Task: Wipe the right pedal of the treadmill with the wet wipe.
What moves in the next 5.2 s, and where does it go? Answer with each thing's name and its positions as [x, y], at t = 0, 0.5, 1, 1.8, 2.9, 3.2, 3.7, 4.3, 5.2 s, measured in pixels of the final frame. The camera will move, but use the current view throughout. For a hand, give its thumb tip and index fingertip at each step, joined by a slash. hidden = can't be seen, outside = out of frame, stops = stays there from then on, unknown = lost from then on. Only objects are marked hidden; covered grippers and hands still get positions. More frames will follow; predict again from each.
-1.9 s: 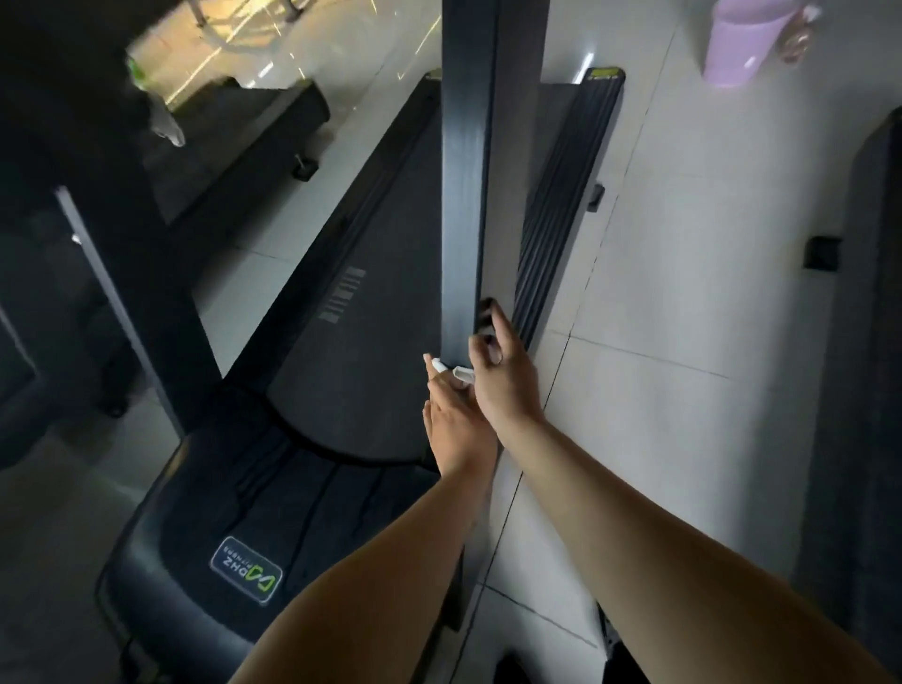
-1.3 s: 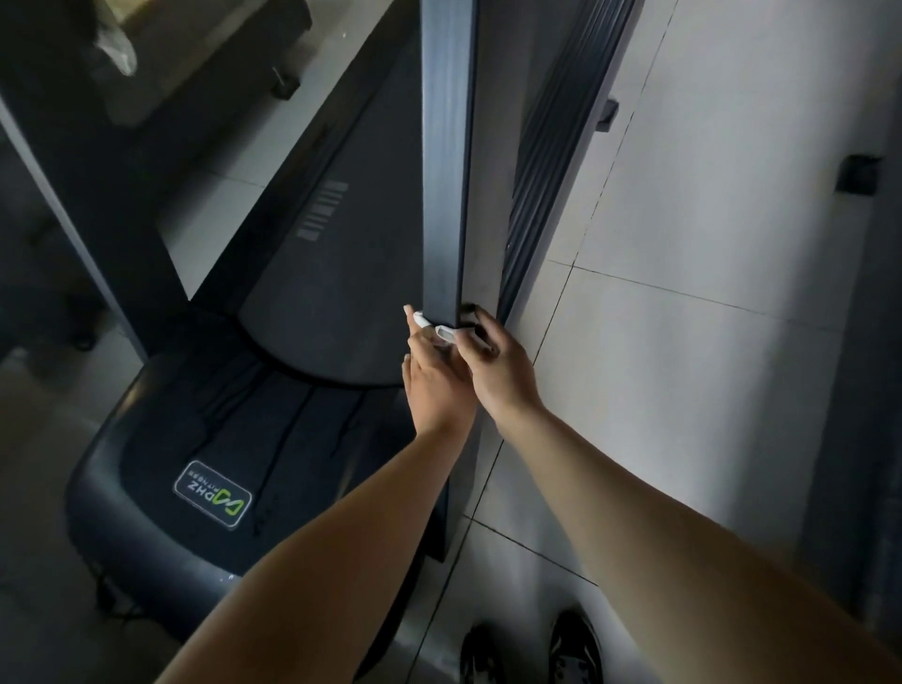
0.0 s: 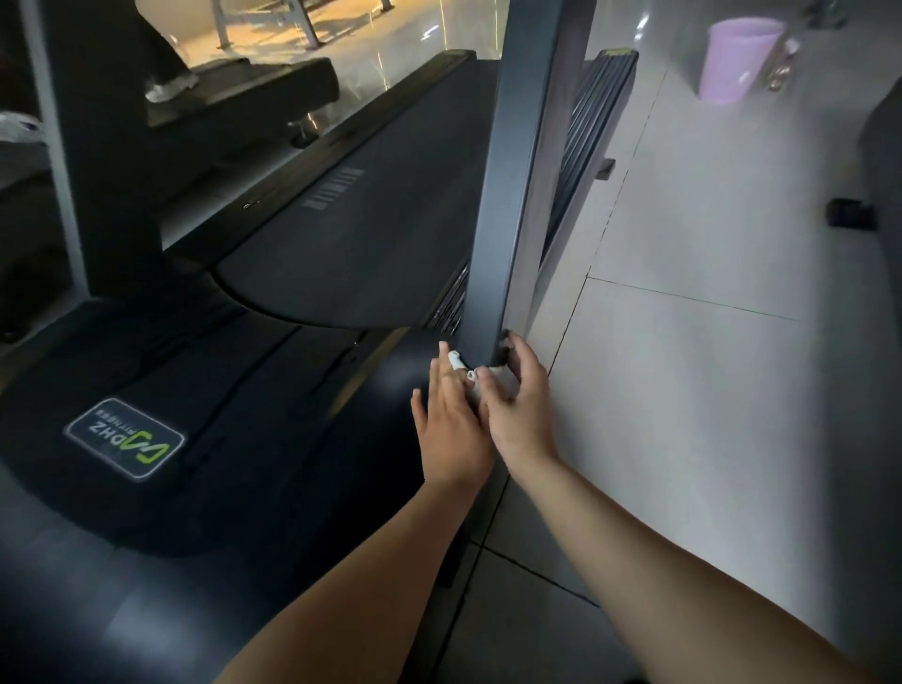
white wet wipe: [465, 369] [462, 424] [445, 530] [377, 413] [412, 334] [435, 333] [429, 338] [402, 345] [368, 386]
left hand: [483, 389]/[450, 347] [392, 470]/[385, 435] [411, 500]/[396, 449] [343, 429]/[347, 402] [354, 386]/[362, 367] [352, 388]/[361, 369] [354, 389]/[362, 369] [353, 387]/[362, 368] [322, 431]/[332, 402]
right hand: [481, 371]/[505, 335] [497, 422]/[475, 406] [449, 541]/[443, 539] [386, 438]/[391, 410] [392, 355]/[400, 337] [413, 350]/[431, 326] [408, 359]/[422, 334] [392, 366]/[403, 346] [362, 411]/[376, 376]

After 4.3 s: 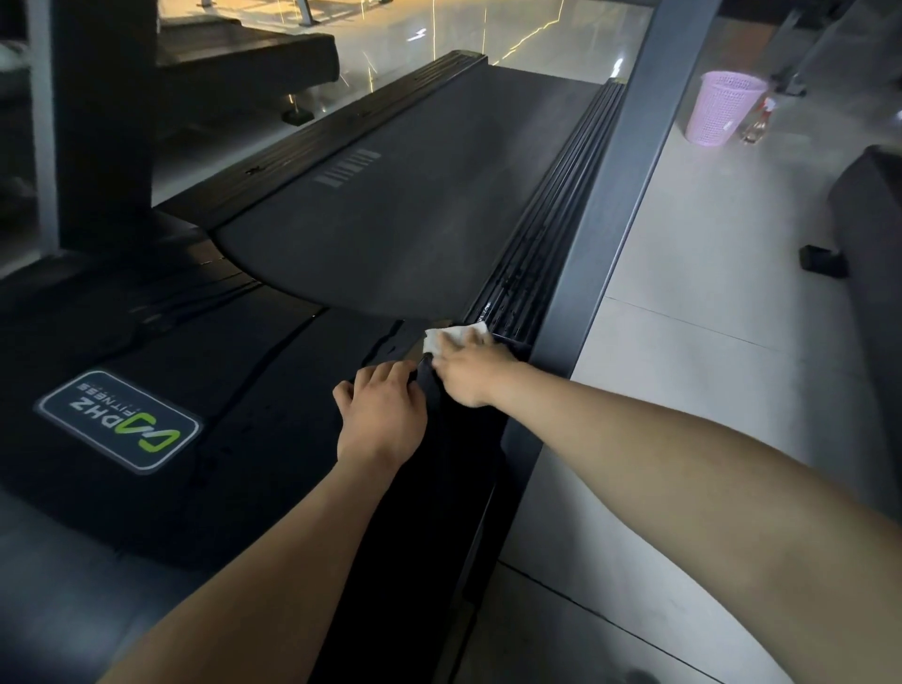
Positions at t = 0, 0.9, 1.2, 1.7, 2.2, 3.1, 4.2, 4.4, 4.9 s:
white wet wipe: [454, 338] [425, 380] [400, 372] [467, 360] [402, 430] [415, 398] [462, 442] [436, 542] [469, 478]
left hand: [407, 380]/[412, 360] [378, 426]/[383, 394] [381, 421]/[388, 394] [380, 423]/[383, 391] [363, 514]/[354, 467] [353, 527]/[331, 499] [386, 586]/[337, 545] [367, 648]/[309, 615] outside/[305, 645]
right hand: [445, 361]/[450, 340] [421, 407]/[430, 369] [399, 396]/[391, 371] [447, 377]/[463, 349] [413, 466]/[402, 420] [416, 435]/[401, 402] [436, 505]/[442, 437] [429, 637]/[412, 548] [456, 540]/[452, 474]

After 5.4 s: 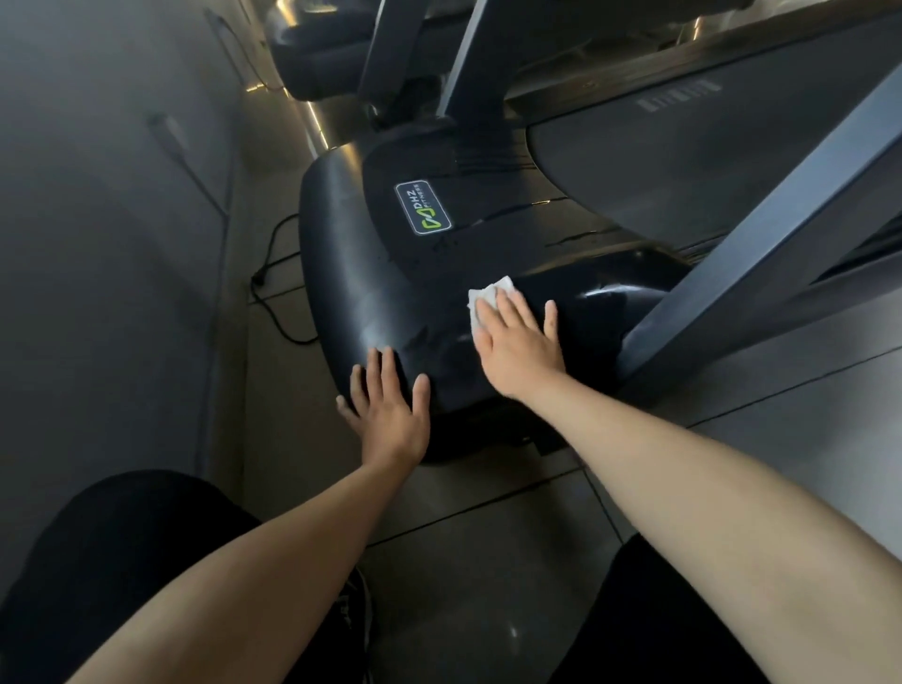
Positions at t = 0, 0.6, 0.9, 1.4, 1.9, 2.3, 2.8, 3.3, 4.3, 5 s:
white wet wipe: [490, 302] [447, 338] [593, 295] [614, 297] [597, 288] [516, 333] [494, 355] [467, 372] [395, 397] [364, 401]
left hand: [415, 376]/[384, 349] [414, 365]/[404, 340] [508, 349]/[502, 315] [517, 339]/[509, 312] [517, 338]/[508, 312] [488, 356]/[475, 314] [430, 383]/[389, 355] [405, 397]/[383, 356] [356, 406]/[340, 382] [347, 408]/[339, 386]
right hand: [486, 323]/[484, 296] [456, 380]/[443, 343] [557, 320]/[594, 286] [562, 313]/[592, 316] [581, 326]/[591, 279] [516, 386]/[506, 339] [490, 406]/[488, 359] [454, 429]/[457, 377] [417, 447]/[394, 403] [374, 459]/[362, 409]

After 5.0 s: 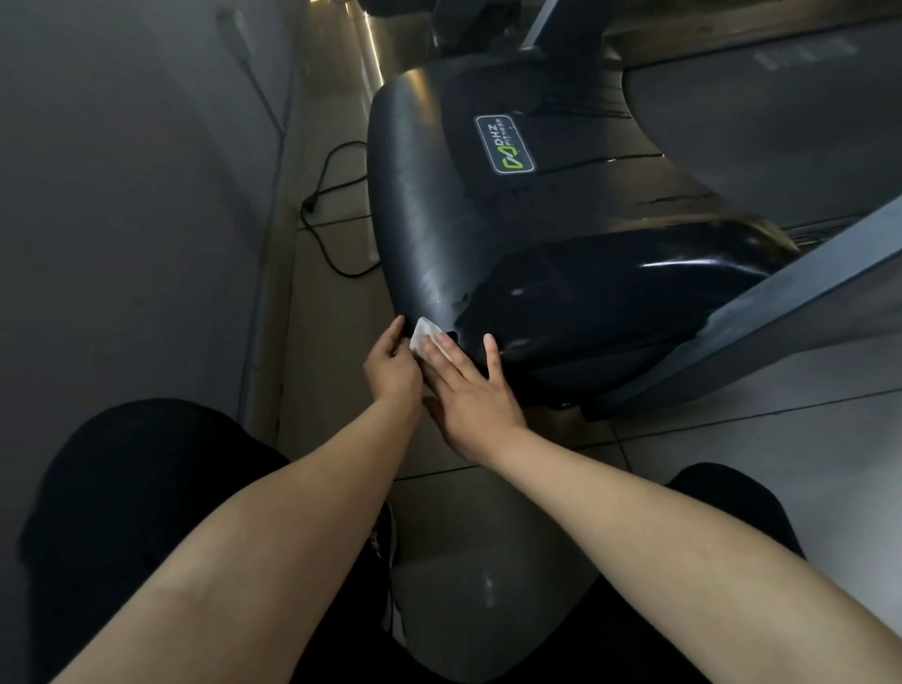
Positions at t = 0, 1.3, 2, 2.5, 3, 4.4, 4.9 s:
white wet wipe: [428, 337] [510, 234] [404, 283] [472, 222] [421, 239] [651, 202] [648, 197]
left hand: [408, 343]/[401, 319] [400, 302]/[396, 279] [390, 283]/[406, 283] [379, 275]/[396, 271] [391, 237]/[399, 239] [578, 185]/[587, 191] [570, 198]/[585, 184]
right hand: [431, 396]/[425, 345] [485, 257]/[507, 227] [402, 314]/[392, 278] [452, 249]/[468, 219] [418, 271]/[414, 236] [625, 209]/[649, 199] [626, 205]/[648, 197]

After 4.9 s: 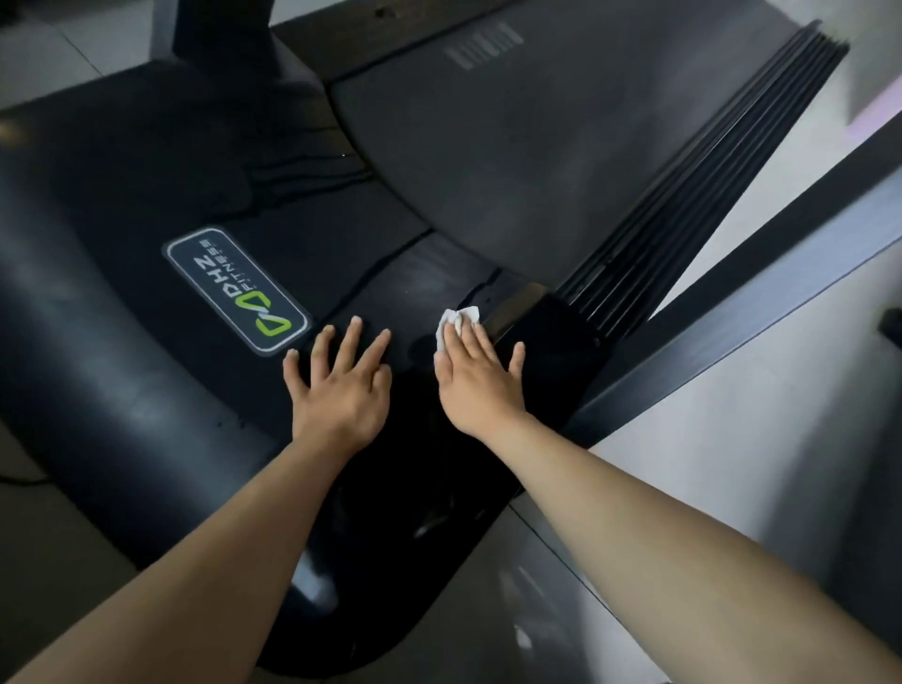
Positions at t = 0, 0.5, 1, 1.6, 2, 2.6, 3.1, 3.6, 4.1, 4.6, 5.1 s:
white wet wipe: [457, 326] [461, 315] [473, 293] [542, 281] [457, 267] [399, 294] [466, 269] [340, 364] [381, 338] [409, 345] [283, 417]
left hand: [378, 364]/[382, 326] [402, 343]/[391, 310] [398, 331]/[386, 304] [421, 328]/[411, 288] [417, 328]/[410, 289] [355, 363]/[339, 325] [331, 383]/[331, 321] [321, 442]/[296, 390] [282, 465]/[257, 424] [276, 474]/[242, 420] [249, 494]/[240, 425]
right hand: [443, 350]/[452, 317] [450, 346]/[453, 311] [460, 319]/[462, 288] [516, 295]/[536, 278] [449, 294]/[456, 266] [396, 335]/[393, 296] [449, 292]/[459, 272] [369, 420]/[337, 372] [391, 401]/[370, 343] [403, 392]/[390, 342] [329, 469]/[285, 416]

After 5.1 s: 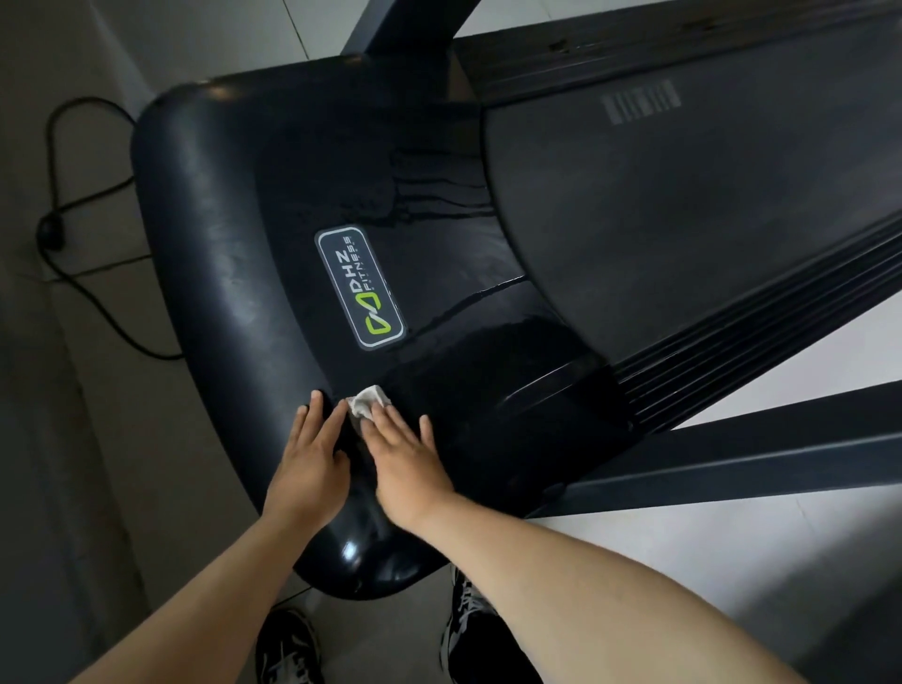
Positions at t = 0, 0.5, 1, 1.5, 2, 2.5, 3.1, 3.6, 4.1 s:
white wet wipe: [368, 405] [394, 368] [344, 401] [291, 452] [262, 472] [236, 428] [213, 415] [204, 426] [284, 379]
left hand: [328, 453]/[335, 398] [321, 465]/[315, 410] [271, 498]/[252, 446] [263, 513]/[259, 465] [253, 517]/[239, 479] [231, 517]/[237, 499] [168, 485]/[222, 466] [159, 452]/[209, 432] [200, 429]/[227, 418]
right hand: [389, 457]/[370, 404] [389, 433]/[391, 369] [369, 471]/[343, 402] [319, 514]/[290, 449] [298, 529]/[264, 471] [275, 480]/[237, 428] [262, 466]/[213, 417] [258, 472]/[211, 428] [295, 457]/[281, 388]

